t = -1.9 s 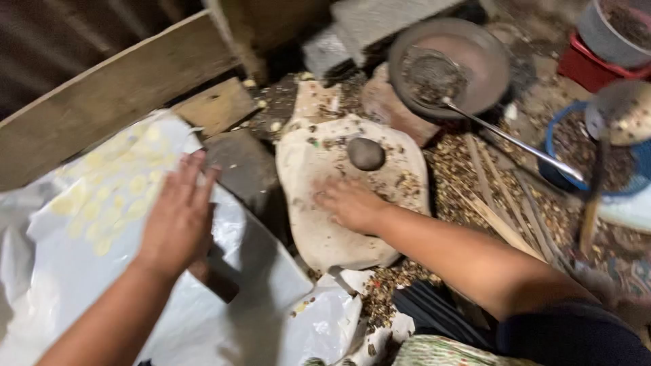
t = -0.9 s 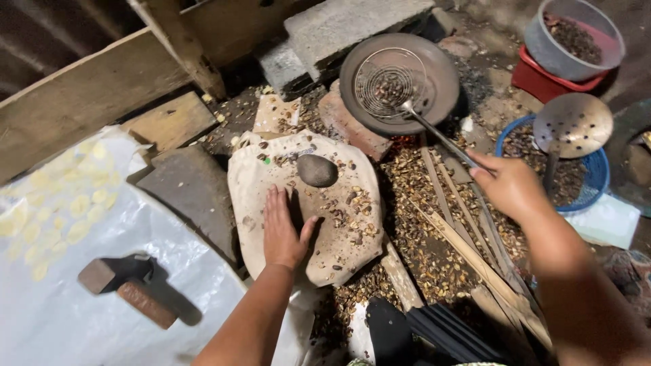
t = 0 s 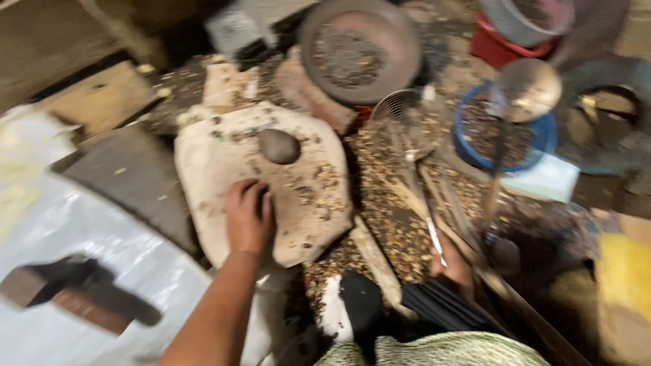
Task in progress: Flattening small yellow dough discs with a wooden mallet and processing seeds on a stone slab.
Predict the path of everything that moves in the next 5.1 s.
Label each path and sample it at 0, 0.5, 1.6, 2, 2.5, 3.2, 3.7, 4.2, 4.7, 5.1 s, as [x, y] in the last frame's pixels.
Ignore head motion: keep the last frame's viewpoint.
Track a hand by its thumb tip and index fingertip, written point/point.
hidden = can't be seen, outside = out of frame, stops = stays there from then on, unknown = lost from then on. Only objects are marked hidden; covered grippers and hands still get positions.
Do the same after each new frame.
wire mesh strainer with metal handle: [412, 163] [374, 178] stops
perforated metal ladle with wooden handle: [511, 120] [519, 112] [384, 53] [382, 45] [376, 60] [354, 75] stops
rounded gray pounding stone: [279, 146] [279, 146] [279, 146] [279, 146] [279, 146] [283, 172] [267, 185] [246, 197] [259, 194] [241, 195]
left hand: [271, 195]/[267, 186] [266, 196]/[260, 182] [267, 200]/[259, 186] [266, 201]/[258, 185] [259, 202]/[256, 193] [256, 206]/[251, 192] [251, 205]/[245, 199] [248, 214]/[237, 197] [250, 201]/[247, 197] [241, 212]/[235, 196]
right hand: [428, 251]/[432, 236] [486, 196]/[505, 183] [427, 134]/[424, 107] [427, 133]/[428, 109] [359, 135]/[358, 113] [281, 190]/[276, 165] [265, 193]/[261, 173] [244, 209]/[243, 181] [260, 206]/[255, 184] [242, 203]/[236, 178]

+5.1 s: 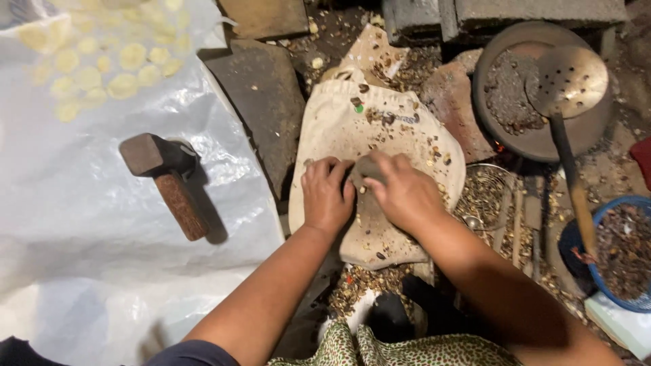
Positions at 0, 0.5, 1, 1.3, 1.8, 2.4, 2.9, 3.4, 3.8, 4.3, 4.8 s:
rounded gray pounding stone: [368, 171] [383, 176] [378, 166] [379, 180] [375, 162] [352, 166] [361, 172] [360, 161] [361, 164] [356, 157] [350, 163]
left hand: [348, 183]/[351, 165] [362, 179]/[355, 173] [342, 180]/[344, 166] [352, 176]/[350, 167] [343, 182]/[342, 171] [341, 187]/[333, 170] [340, 177]/[337, 172] [332, 182]/[339, 170] [338, 173]/[333, 147] [327, 195]/[331, 185] [325, 179]/[335, 163]
right hand: [369, 181]/[372, 153] [381, 184]/[383, 161] [372, 178]/[379, 154] [378, 194]/[380, 167] [371, 173]/[382, 149] [349, 182]/[347, 155] [363, 189]/[359, 162] [356, 174]/[362, 148] [362, 176]/[362, 151] [352, 170]/[357, 144] [352, 181]/[353, 155]

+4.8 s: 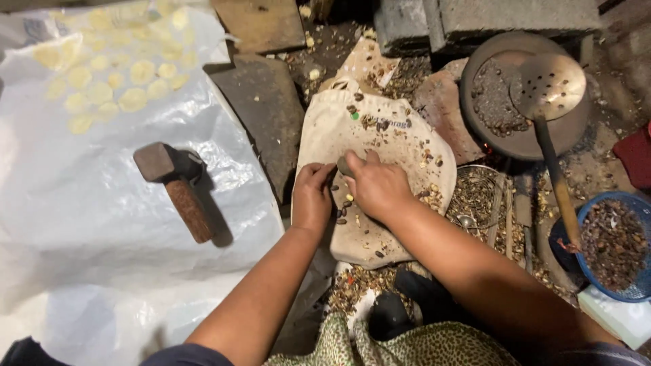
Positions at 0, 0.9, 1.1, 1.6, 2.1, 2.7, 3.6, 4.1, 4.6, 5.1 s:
rounded gray pounding stone: [348, 166] [347, 159] [352, 173] [345, 163] [368, 152] [401, 163] stops
left hand: [325, 181]/[334, 165] [331, 186]/[328, 183] [333, 174]/[327, 170] [329, 180]/[323, 170] [335, 180]/[329, 170] [332, 193]/[332, 195] [363, 240]/[360, 249] [369, 205]/[359, 200] [355, 200]/[356, 197] [307, 181]/[318, 173]
right hand: [351, 182]/[351, 158] [346, 170]/[343, 147] [351, 184]/[351, 161] [344, 173]/[346, 150] [368, 165]/[366, 141] [363, 192]/[363, 186] [378, 200]/[375, 201] [411, 207]/[407, 200] [401, 207]/[397, 203] [385, 210]/[386, 205]

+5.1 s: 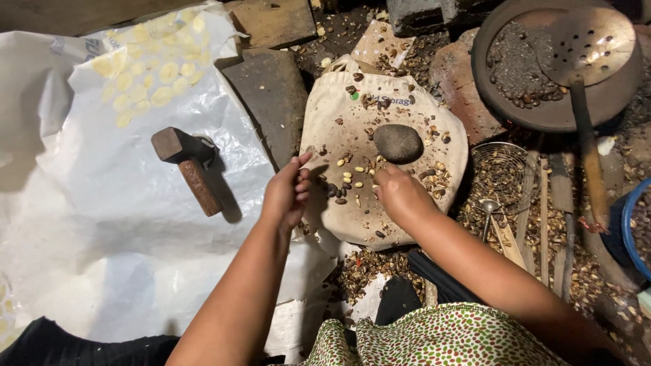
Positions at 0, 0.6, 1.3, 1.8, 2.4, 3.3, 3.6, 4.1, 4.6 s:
metal-headed mallet with wooden handle: [189, 165] [189, 165] [189, 165] [189, 165] [189, 165] [178, 155] [204, 145] outside [126, 15]
handful of pale yellow kernels: [351, 176] hidden hidden hidden [323, 180] [96, 117] [130, 108] [184, 93] hidden
left hand: [294, 159]/[309, 152] [350, 182]/[349, 172] [350, 170]/[349, 164] [288, 151]/[301, 152] [305, 169]/[323, 164] [112, 119]/[101, 106] [124, 137]/[132, 129] [194, 97]/[187, 91] [181, 102]/[178, 100]
right hand: [379, 189]/[381, 184] [368, 167]/[365, 161] [402, 170]/[401, 164] [377, 183]/[375, 180] [329, 185]/[326, 174] [168, 172]/[189, 160] [190, 160]/[213, 155] [102, 11]/outside [108, 50]/[137, 45]

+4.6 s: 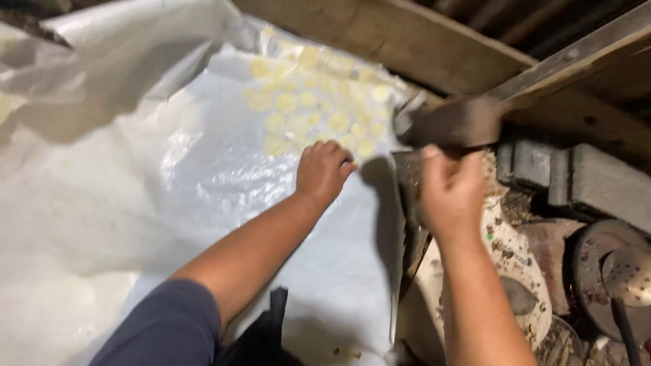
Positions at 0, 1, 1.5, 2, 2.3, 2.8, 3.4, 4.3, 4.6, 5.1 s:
metal-headed mallet with wooden handle: [451, 132] [352, 155] [346, 165] [359, 139] [366, 133] [326, 157] [308, 164] [324, 85] [271, 161] [273, 94]
left hand: [353, 169]/[348, 163] [297, 174]/[306, 168] [299, 174]/[300, 164] [293, 179]/[297, 176] [305, 171]/[299, 168] [271, 177]/[278, 171] [262, 191]/[254, 166] [252, 173]/[256, 170] [216, 178]/[226, 168] [220, 165]/[209, 144]
right hand: [417, 151]/[435, 156] [343, 175]/[364, 174] [340, 187]/[368, 176] [346, 162]/[369, 164] [356, 157]/[370, 140] [319, 182]/[341, 177] [303, 189]/[328, 178] [285, 115]/[302, 116] [272, 184]/[293, 177] [253, 137]/[269, 141]

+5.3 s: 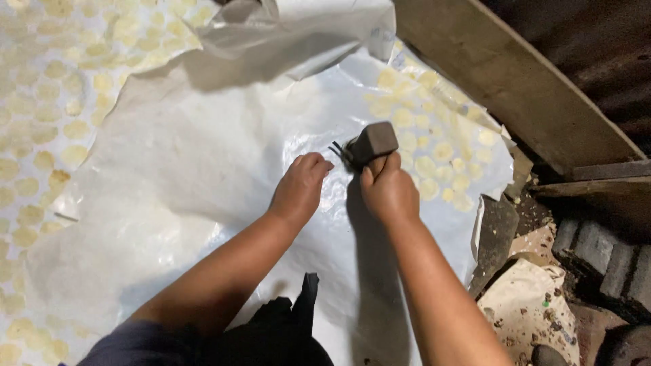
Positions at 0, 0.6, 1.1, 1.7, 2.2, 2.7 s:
metal-headed mallet with wooden handle: [372, 148] [370, 171] [366, 169] [421, 264] [427, 259] [427, 259]
white plastic sheet with yellow discs: [280, 188] [280, 188] [280, 188] [280, 188] [307, 167] [349, 171]
left hand: [324, 174]/[331, 169] [313, 171]/[323, 148] [312, 169]/[326, 150] [321, 176]/[324, 152] [351, 166]/[331, 135] [361, 164]/[340, 128]
right hand: [367, 172]/[385, 170] [366, 197]/[388, 188] [363, 196]/[387, 184] [424, 270]/[415, 265] [502, 176]/[503, 178] [434, 285]/[447, 268]

